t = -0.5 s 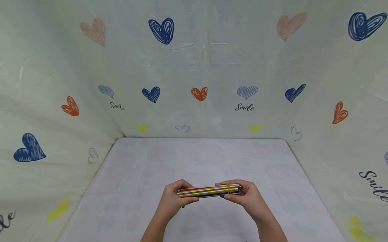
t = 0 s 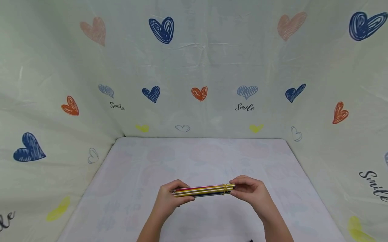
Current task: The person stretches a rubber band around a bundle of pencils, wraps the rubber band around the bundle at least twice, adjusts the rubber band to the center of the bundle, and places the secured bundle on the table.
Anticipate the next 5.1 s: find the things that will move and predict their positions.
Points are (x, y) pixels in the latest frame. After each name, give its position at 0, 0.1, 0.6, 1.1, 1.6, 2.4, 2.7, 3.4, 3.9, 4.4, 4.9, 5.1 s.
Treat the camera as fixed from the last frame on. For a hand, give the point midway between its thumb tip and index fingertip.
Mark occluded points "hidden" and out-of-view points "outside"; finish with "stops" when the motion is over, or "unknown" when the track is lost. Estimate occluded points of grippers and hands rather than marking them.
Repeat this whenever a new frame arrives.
bundle of pencils: (204, 190) (204, 191) (208, 192) (207, 192) (208, 192) (210, 185) (208, 183) (206, 184) (206, 185) (205, 185) (202, 184) (201, 183)
yellow rubber band: (224, 189) (225, 190) (227, 192) (225, 192) (224, 192) (226, 185) (224, 182) (219, 183) (219, 184) (216, 185) (211, 184) (212, 182)
left hand: (190, 197) (189, 198) (194, 199) (193, 198) (193, 197) (191, 177) (194, 179) (191, 186) (192, 189) (194, 189) (189, 188) (191, 187)
right hand: (230, 190) (230, 191) (220, 196) (226, 193) (221, 195) (220, 187) (217, 185) (221, 186) (218, 188) (210, 188) stops

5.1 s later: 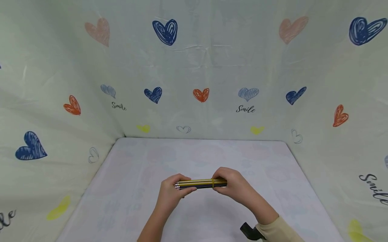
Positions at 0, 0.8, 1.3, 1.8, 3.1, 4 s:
bundle of pencils: (202, 184) (204, 183) (205, 185) (204, 184) (206, 179) (204, 174)
yellow rubber band: (213, 183) (213, 183) (212, 186) (211, 184) (207, 179) (205, 174)
left hand: (192, 188) (198, 186) (196, 188) (198, 187) (187, 178) (186, 169)
right hand: (212, 188) (204, 187) (211, 191) (205, 188) (219, 181) (215, 176)

